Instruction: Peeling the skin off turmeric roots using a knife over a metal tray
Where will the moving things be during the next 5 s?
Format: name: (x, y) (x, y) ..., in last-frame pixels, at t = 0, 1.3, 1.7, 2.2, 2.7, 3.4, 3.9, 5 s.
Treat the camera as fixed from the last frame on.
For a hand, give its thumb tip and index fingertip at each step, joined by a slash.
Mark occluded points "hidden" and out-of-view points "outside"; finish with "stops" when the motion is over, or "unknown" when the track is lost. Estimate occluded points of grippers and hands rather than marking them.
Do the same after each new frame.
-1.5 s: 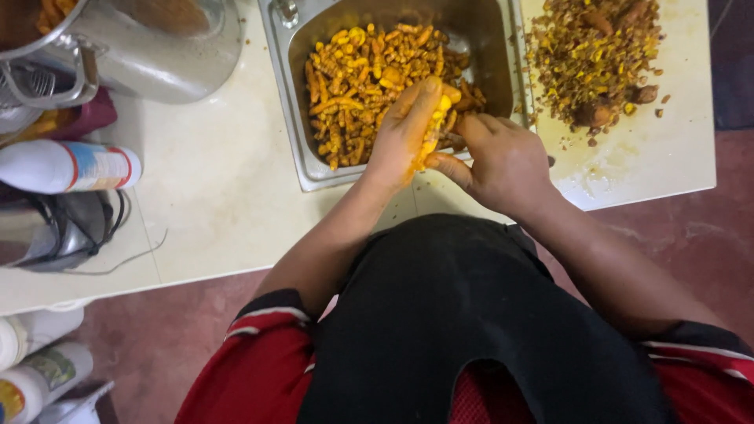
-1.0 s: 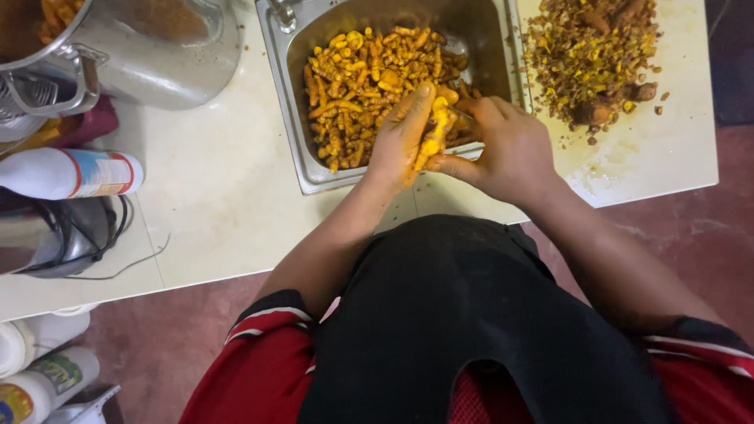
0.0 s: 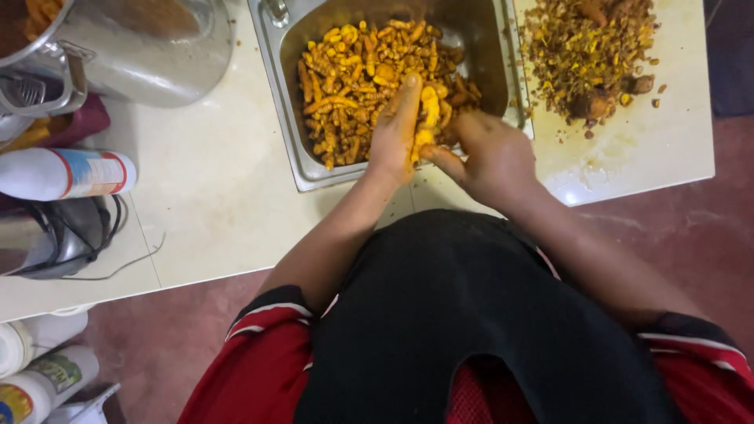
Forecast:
black-handled knife: (455, 141) (445, 151) (446, 143) (438, 149) (437, 151) (650, 71) (531, 116) (537, 123)
large knobbly turmeric root: (428, 119) (435, 127) (437, 130) (428, 127) (426, 123) (331, 119) (332, 25) hidden
left hand: (412, 81)/(440, 90) (435, 79)/(458, 108) (436, 89)/(455, 114) (422, 78)/(440, 111) (413, 80)/(438, 103) (314, 92)/(329, 102) (339, 12)/(335, 8) (406, 99)/(403, 104)
right hand: (424, 154)/(453, 140) (420, 182)/(452, 158) (418, 187)/(462, 151) (418, 180)/(445, 158) (414, 176)/(448, 164) (640, 51)/(642, 68) (521, 100)/(516, 101) (522, 115)/(521, 115)

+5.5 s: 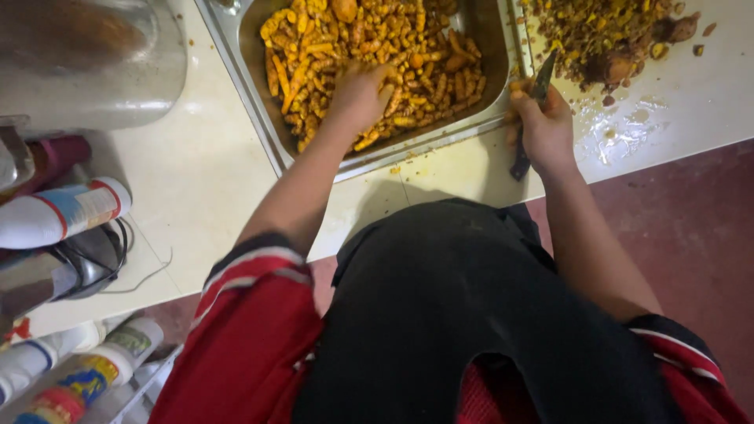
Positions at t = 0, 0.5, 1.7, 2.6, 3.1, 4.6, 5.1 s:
black-handled knife: (536, 104) (450, 118) (505, 130) (532, 147) (461, 143) (421, 174) (427, 172)
stubby turmeric root: hidden (386, 129) (401, 145) (408, 148) (405, 151) (410, 162) (410, 165)
left hand: (392, 89)/(395, 66) (386, 138)/(385, 116) (392, 143)/(401, 121) (404, 157)/(401, 126) (394, 158)/(402, 137) (405, 148)/(410, 149) (393, 152)/(412, 146)
right hand: (518, 94)/(513, 90) (459, 134)/(445, 98) (490, 149)/(497, 88) (518, 105)/(528, 50) (452, 158)/(444, 142) (405, 198)/(428, 181) (421, 186)/(434, 171)

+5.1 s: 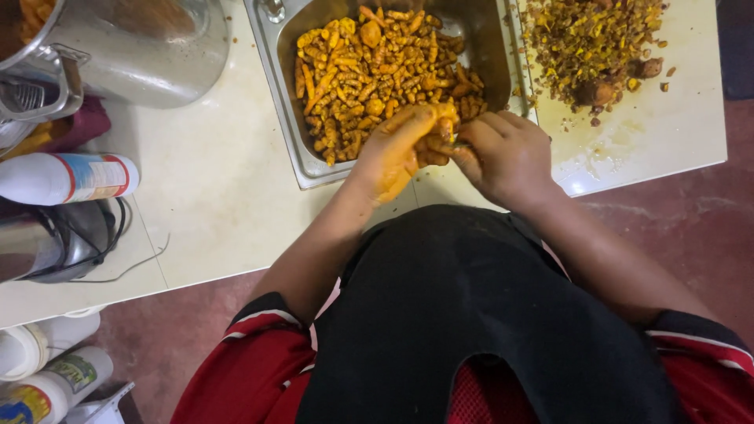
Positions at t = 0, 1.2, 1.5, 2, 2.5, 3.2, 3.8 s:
black-handled knife: (457, 138) (468, 141) (467, 148) (461, 140) (462, 143) (594, 44) (469, 131)
stubby turmeric root: (444, 127) (448, 150) (451, 148) (450, 141) (449, 139) (438, 120) (450, 124)
left hand: (432, 112)/(446, 112) (442, 136)/(456, 127) (444, 132)/(456, 127) (446, 121)/(452, 124) (449, 120)/(446, 127) (425, 117)/(440, 112) (441, 117)/(450, 117)
right hand: (451, 149)/(462, 140) (444, 167)/(471, 135) (450, 165)/(470, 144) (448, 159)/(467, 144) (446, 158)/(469, 143) (571, 60)/(603, 44) (450, 148)/(471, 131)

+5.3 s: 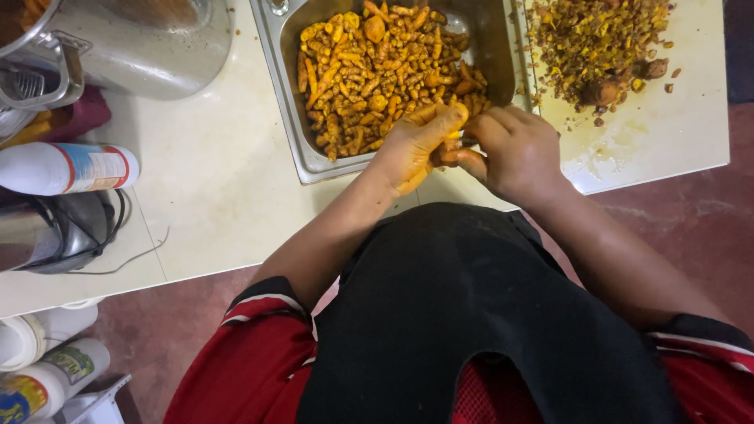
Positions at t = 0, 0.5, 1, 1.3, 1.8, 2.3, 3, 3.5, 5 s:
black-handled knife: (467, 139) (464, 146) (463, 149) (530, 111) (623, 58) (543, 125) (543, 124) (518, 117) (458, 137)
stubby turmeric root: (455, 127) (454, 132) (451, 140) (435, 148) (319, 60) hidden hidden hidden hidden
branched turmeric root: hidden hidden hidden hidden hidden hidden (417, 82) (431, 96) (439, 114)
left hand: (459, 117)/(458, 123) (470, 104)/(465, 119) (467, 109)/(458, 134) (453, 102)/(445, 140) (335, 48)/(328, 45) (382, 100)/(381, 94) (417, 90)/(421, 66) (424, 100)/(435, 71) (431, 113)/(444, 80)
right hand: (449, 154)/(470, 137) (450, 156)/(470, 143) (448, 157)/(468, 147) (449, 152)/(463, 148) (598, 61)/(609, 64) (534, 112)/(528, 110) (529, 114)/(527, 108) (524, 93)/(504, 75) (467, 143)/(455, 123)

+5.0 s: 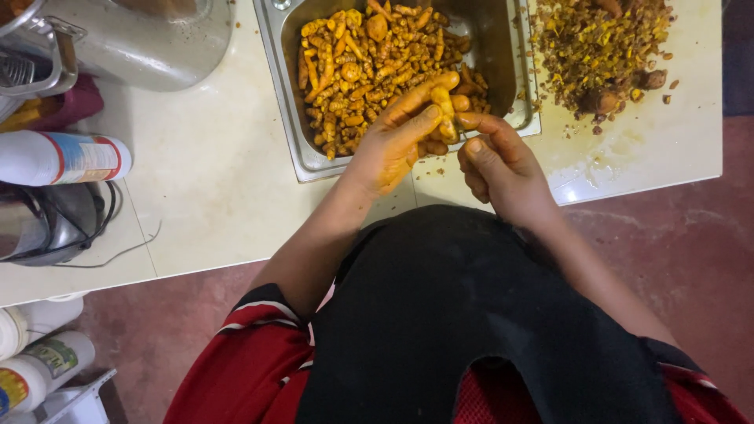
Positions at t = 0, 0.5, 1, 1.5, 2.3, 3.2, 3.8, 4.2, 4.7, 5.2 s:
black-handled knife: (464, 137) (460, 143) (559, 151) (489, 130) (508, 158) (552, 122) (553, 123) (552, 139) (494, 116) (453, 126)
branched turmeric root: (445, 113) (444, 106) (429, 104) (438, 118) (434, 131) hidden hidden hidden hidden hidden
small turmeric root: hidden hidden hidden hidden hidden hidden (401, 67) (411, 80) (434, 103) (437, 110)
left hand: (438, 112)/(452, 79) (433, 111)/(451, 79) (423, 113)/(441, 80) (429, 111)/(441, 96) (439, 128)/(439, 119) (414, 109)/(425, 96) (413, 67)/(397, 58) (415, 95)/(414, 64) (427, 113)/(439, 82) (437, 109)/(450, 89)
right hand: (473, 143)/(461, 123) (466, 154)/(454, 123) (566, 97)/(564, 70) (488, 140)/(483, 98) (497, 117)/(493, 89) (539, 112)/(538, 98) (541, 112)/(552, 105) (559, 108)/(572, 61) (492, 109)/(475, 83) (451, 138)/(459, 89)

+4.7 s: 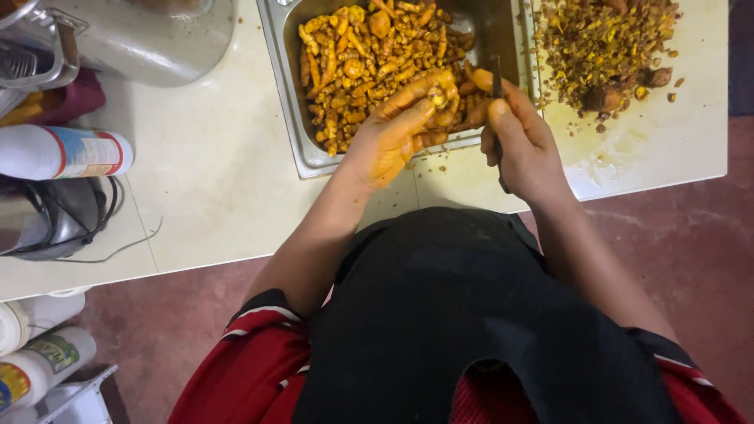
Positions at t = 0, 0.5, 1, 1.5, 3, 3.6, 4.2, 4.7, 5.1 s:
black-handled knife: (498, 112) (457, 122) (455, 120) (455, 114) (456, 118) (452, 119) (448, 122) (444, 126) (438, 133)
small turmeric root: (438, 99) (441, 105) (439, 104) (439, 110) (439, 107) (433, 112) (428, 114) stops
left hand: (431, 109)/(443, 78) (441, 105)/(455, 84) (437, 108)/(450, 88) (438, 113)/(447, 96) (433, 113)/(436, 95) (430, 113)/(435, 101) (421, 107)/(426, 94) (417, 114)/(430, 103) (415, 114)/(425, 99)
right hand: (497, 105)/(480, 79) (455, 134)/(464, 84) (448, 136)/(454, 97) (455, 124)/(455, 96) (460, 124)/(451, 100) (458, 129)/(449, 106) (454, 131)/(442, 110) (449, 134)/(438, 106) (447, 139)/(433, 109)

